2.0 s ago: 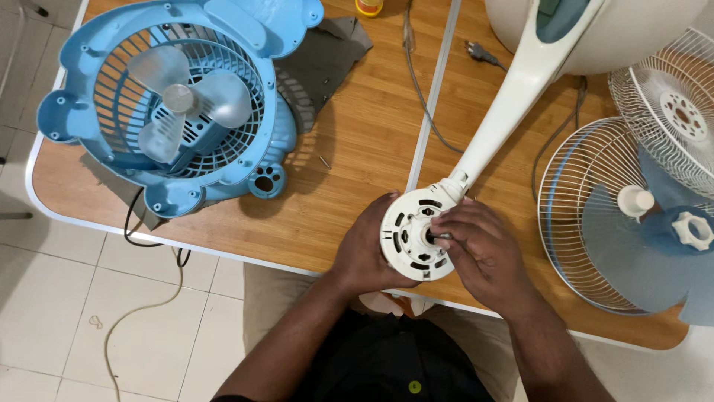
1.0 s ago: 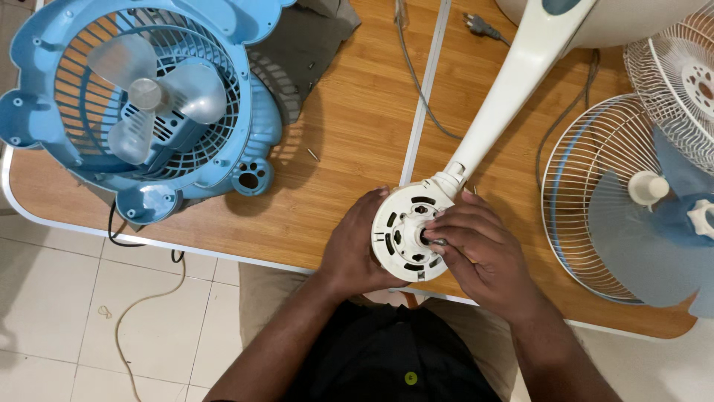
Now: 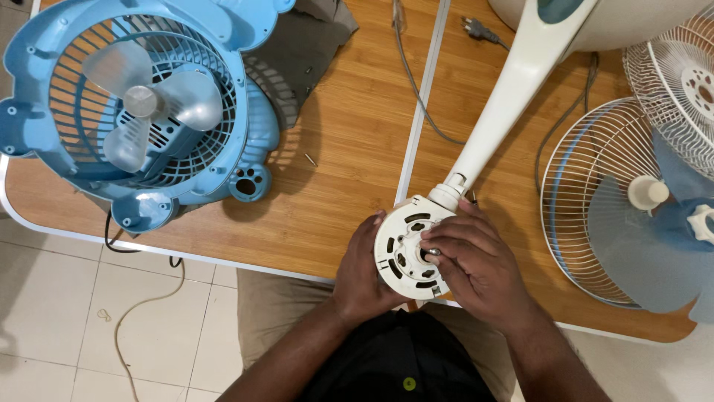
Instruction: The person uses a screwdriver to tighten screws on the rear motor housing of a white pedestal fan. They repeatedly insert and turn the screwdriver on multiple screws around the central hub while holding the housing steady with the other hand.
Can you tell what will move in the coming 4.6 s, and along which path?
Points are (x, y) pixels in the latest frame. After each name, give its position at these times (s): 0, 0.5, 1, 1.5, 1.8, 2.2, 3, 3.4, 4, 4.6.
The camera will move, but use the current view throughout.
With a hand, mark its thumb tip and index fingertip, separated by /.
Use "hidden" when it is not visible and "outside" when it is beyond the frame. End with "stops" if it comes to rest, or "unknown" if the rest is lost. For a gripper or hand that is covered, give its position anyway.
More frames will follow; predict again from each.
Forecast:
white pedestal fan with round motor housing: (415, 249) (413, 243) (413, 240) (412, 243) (412, 243) (404, 233) (416, 228) (411, 223) (405, 230) (417, 244)
left hand: (424, 290)/(385, 216) (413, 291)/(387, 203) (411, 291)/(386, 202) (392, 247)/(382, 209) (397, 250)/(387, 209) (382, 228)/(370, 196) (422, 259)/(416, 218) (420, 247)/(401, 195) (413, 287)/(402, 209) (416, 290)/(394, 204)
right hand: (435, 257)/(424, 246) (436, 255)/(428, 245) (435, 252)/(427, 241) (434, 254)/(428, 246) (439, 253)/(432, 246) (428, 249)/(424, 241) (468, 220)/(470, 189) (465, 206)/(466, 183) (422, 249)/(420, 238) (439, 254)/(433, 243)

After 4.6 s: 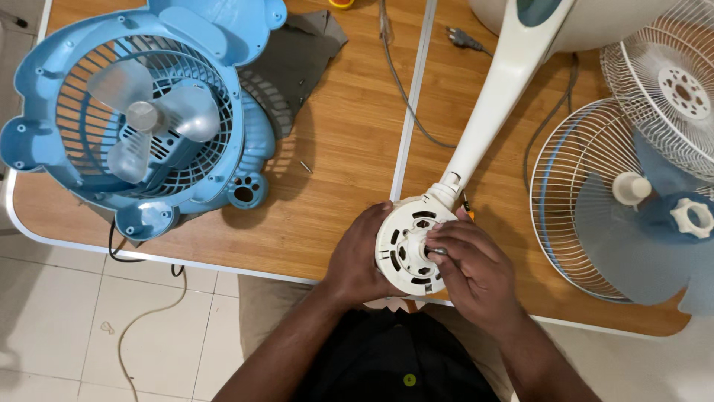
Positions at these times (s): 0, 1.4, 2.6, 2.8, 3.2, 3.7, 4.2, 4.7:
white pedestal fan with round motor housing: (416, 246) (421, 243) (401, 237) (400, 233) (415, 222) stops
left hand: (416, 290)/(392, 206) (417, 288)/(397, 205) (384, 269)/(341, 185) (354, 208)/(336, 167) (310, 121)/(308, 105) (301, 100)/(302, 95) (304, 105)/(300, 95) (326, 141)/(320, 142)
right hand: (436, 253)/(430, 243) (435, 246)/(431, 237) (417, 231)/(416, 222) (415, 233)/(416, 212) (437, 228)/(440, 199) (471, 230)/(475, 206) (473, 229)/(476, 207) (464, 225)/(475, 205)

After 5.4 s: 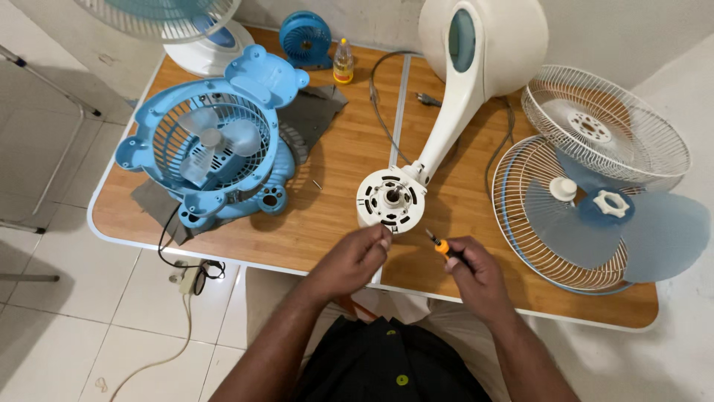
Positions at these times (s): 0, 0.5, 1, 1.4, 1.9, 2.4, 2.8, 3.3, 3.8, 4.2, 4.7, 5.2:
orange and black screwdriver: (445, 249) (437, 266) (439, 262) (442, 257) (455, 254) (452, 256) (450, 256) (449, 255) (447, 253) (450, 250) (450, 244) (445, 241)
small metal screw: hidden (403, 249) (403, 247) (402, 244) (413, 232) (414, 237) (412, 238) (412, 237) (412, 238) (412, 238) hidden hidden
left hand: (383, 244)/(386, 249) (402, 258)/(399, 253) (402, 254)/(399, 245) (399, 250)/(397, 248) (409, 238)/(414, 230) (413, 242)/(415, 234) (410, 241)/(412, 233) (409, 243)/(411, 235) (404, 244)/(409, 235) (408, 243)/(412, 236) (403, 239)/(412, 230) (403, 234)/(413, 219)
right hand: (451, 261)/(444, 247) (444, 279)/(436, 260) (445, 272)/(434, 251) (451, 267)/(439, 249) (461, 265)/(452, 248) (458, 266)/(447, 247) (454, 267)/(447, 247) (454, 266)/(446, 245) (452, 268)/(446, 242) (456, 264)/(459, 245) (454, 255)/(451, 242) (452, 249)/(449, 238)

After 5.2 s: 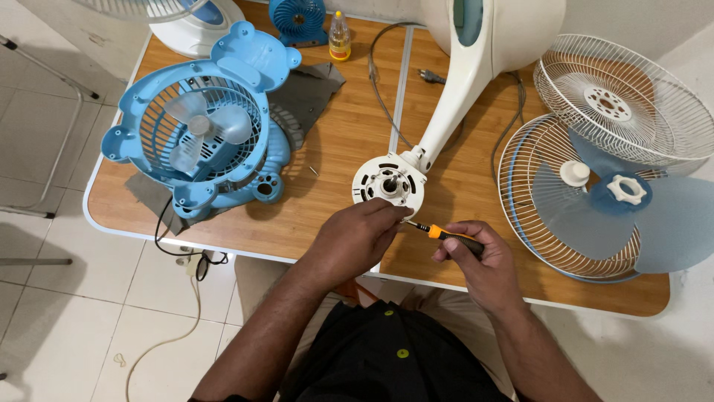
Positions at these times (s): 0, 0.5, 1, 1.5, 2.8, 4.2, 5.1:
left hand: (397, 229)/(408, 213) (397, 227)/(404, 212) (395, 228)/(404, 216) (386, 232)/(394, 189) (374, 205)/(372, 183) (390, 246)/(351, 172) (380, 240)/(364, 178)
right hand: (451, 243)/(448, 231) (451, 243)/(448, 231) (447, 244)/(446, 232) (456, 242)/(454, 230) (454, 237)/(456, 227) (384, 193)/(384, 180) (394, 196)/(389, 187)

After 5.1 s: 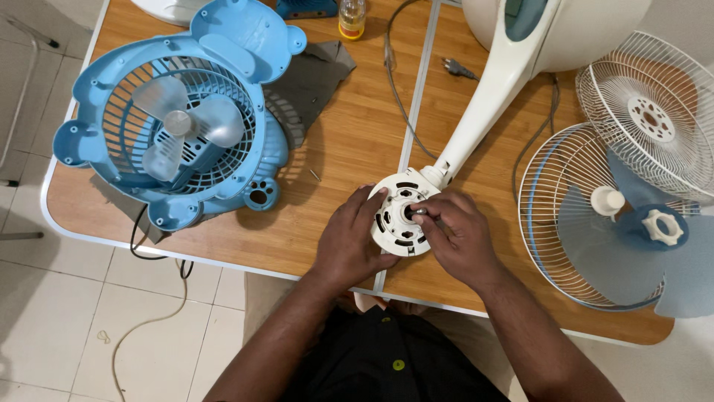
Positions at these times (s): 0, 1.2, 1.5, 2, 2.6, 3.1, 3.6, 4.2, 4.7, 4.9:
white pedestal fan with round motor housing: (405, 214) (417, 226) (417, 225) (419, 226) (420, 226) (416, 226) (416, 227) (418, 226) (420, 225) (425, 226)
left hand: (396, 259)/(383, 190) (414, 226)/(424, 217) (414, 227)/(424, 218) (416, 226)/(426, 221) (421, 227)/(427, 222) (418, 228)/(426, 222) (419, 227)/(426, 221) stops
right hand: (419, 219)/(415, 208) (418, 267)/(452, 200) (401, 272)/(454, 195) (393, 271)/(456, 198) (392, 274)/(459, 194) (388, 264)/(448, 194) (387, 267)/(447, 196) (386, 267)/(449, 196) (389, 274)/(452, 195) (397, 277)/(460, 200)

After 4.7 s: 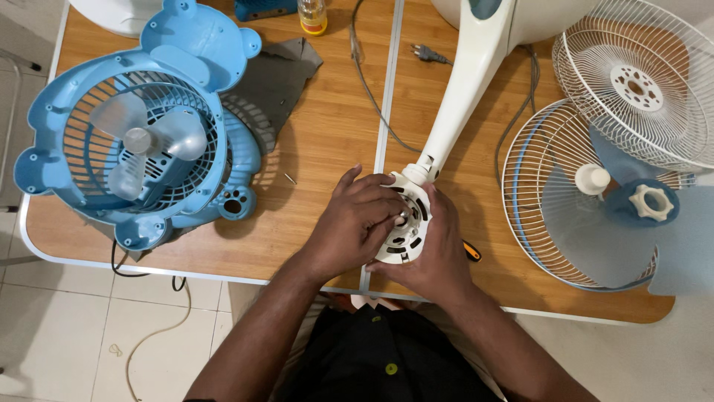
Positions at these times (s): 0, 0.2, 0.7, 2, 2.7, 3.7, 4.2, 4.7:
right hand: (370, 272)/(428, 187) (377, 275)/(437, 191) (382, 267)/(439, 185) (472, 221)/(471, 215) (443, 228)/(442, 215) (430, 229)/(425, 219) (414, 232)/(411, 215) (417, 235)/(410, 216)

